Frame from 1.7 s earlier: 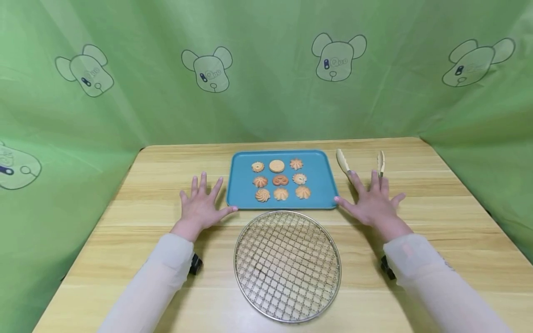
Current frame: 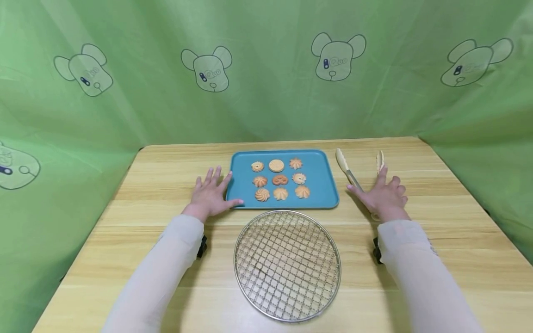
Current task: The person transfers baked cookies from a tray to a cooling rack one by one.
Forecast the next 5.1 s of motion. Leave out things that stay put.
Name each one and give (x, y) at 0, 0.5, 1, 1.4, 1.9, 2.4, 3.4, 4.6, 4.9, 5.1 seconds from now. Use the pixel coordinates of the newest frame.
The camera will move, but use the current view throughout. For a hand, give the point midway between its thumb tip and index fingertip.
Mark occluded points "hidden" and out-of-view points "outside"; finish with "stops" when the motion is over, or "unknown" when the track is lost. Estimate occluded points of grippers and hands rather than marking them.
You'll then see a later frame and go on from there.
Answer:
metal tongs with cream tips: (365, 179) (365, 179) (365, 179) (365, 180) (366, 180) (366, 178) (358, 176) (344, 174) (342, 176) (342, 178)
right hand: (379, 175) (376, 175) (377, 177) (377, 179) (379, 180) (384, 180) (373, 176) (360, 173) (359, 175) (358, 178)

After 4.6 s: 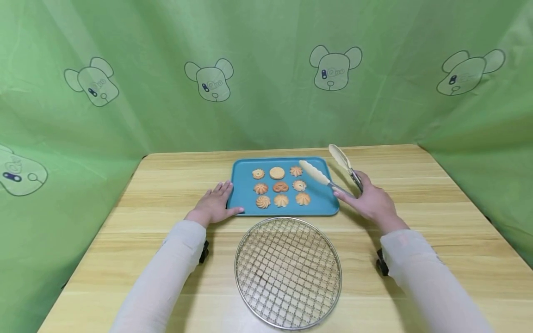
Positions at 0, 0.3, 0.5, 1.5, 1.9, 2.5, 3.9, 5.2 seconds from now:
metal tongs with cream tips: (343, 180) (341, 182) (341, 184) (341, 195) (341, 198) (341, 198) (341, 197) (339, 220)
star-shaped ridged cookie: (303, 199) (303, 199) (303, 199) (303, 199) (303, 199) (303, 199) (303, 196) (294, 223)
right hand: (359, 180) (358, 181) (357, 184) (357, 195) (357, 197) (357, 198) (359, 198) (356, 220)

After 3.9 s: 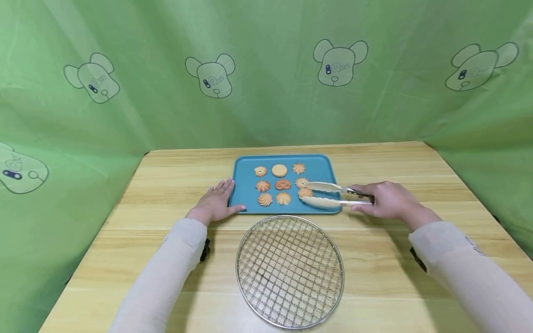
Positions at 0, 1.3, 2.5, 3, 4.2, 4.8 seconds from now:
metal tongs with cream tips: (345, 196) (342, 220) (335, 251) (331, 263) (331, 273) (330, 266)
star-shaped ridged cookie: (306, 194) (296, 222) (289, 262) (286, 277) (289, 298) (289, 298)
right hand: (363, 197) (360, 219) (354, 247) (350, 257) (349, 266) (348, 259)

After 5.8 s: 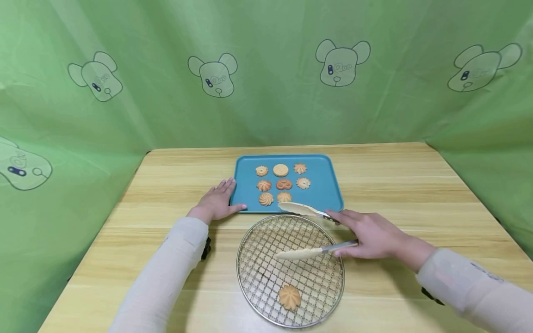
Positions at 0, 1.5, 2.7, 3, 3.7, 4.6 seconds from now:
metal tongs with cream tips: (323, 233) (322, 202) (317, 199) (316, 199) (316, 200) (319, 203)
right hand: (342, 230) (341, 202) (336, 199) (335, 198) (337, 200) (341, 204)

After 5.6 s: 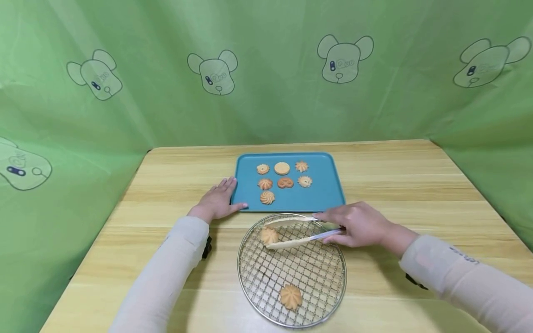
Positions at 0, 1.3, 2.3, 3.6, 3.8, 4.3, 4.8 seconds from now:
metal tongs with cream tips: (310, 229) (300, 258) (302, 260) (300, 236) (299, 229) (301, 216) (300, 208)
star-shaped ridged cookie: (269, 237) (263, 279) (264, 286) stops
right hand: (331, 228) (322, 251) (322, 254) (321, 231) (321, 226) (322, 214) (320, 207)

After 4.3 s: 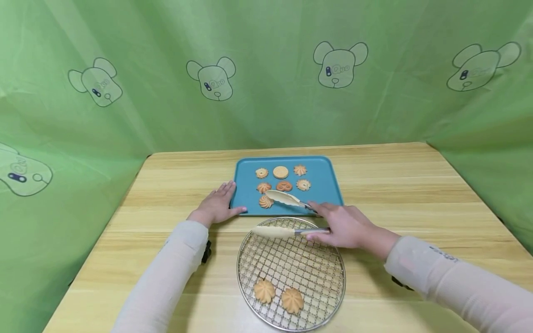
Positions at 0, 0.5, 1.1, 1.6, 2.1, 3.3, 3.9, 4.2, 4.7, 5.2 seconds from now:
metal tongs with cream tips: (300, 218) (299, 211) (297, 205) (295, 204) (296, 203) (299, 209) (298, 228) (298, 235) (295, 242) (293, 245)
swirl-patterned cookie: (266, 202) (266, 202) (266, 202) (266, 202) (267, 199) (263, 207) (259, 235) (258, 245) (255, 258) (253, 264)
right hand: (320, 217) (318, 210) (317, 204) (315, 203) (315, 203) (322, 211) (320, 227) (319, 233) (315, 240) (312, 243)

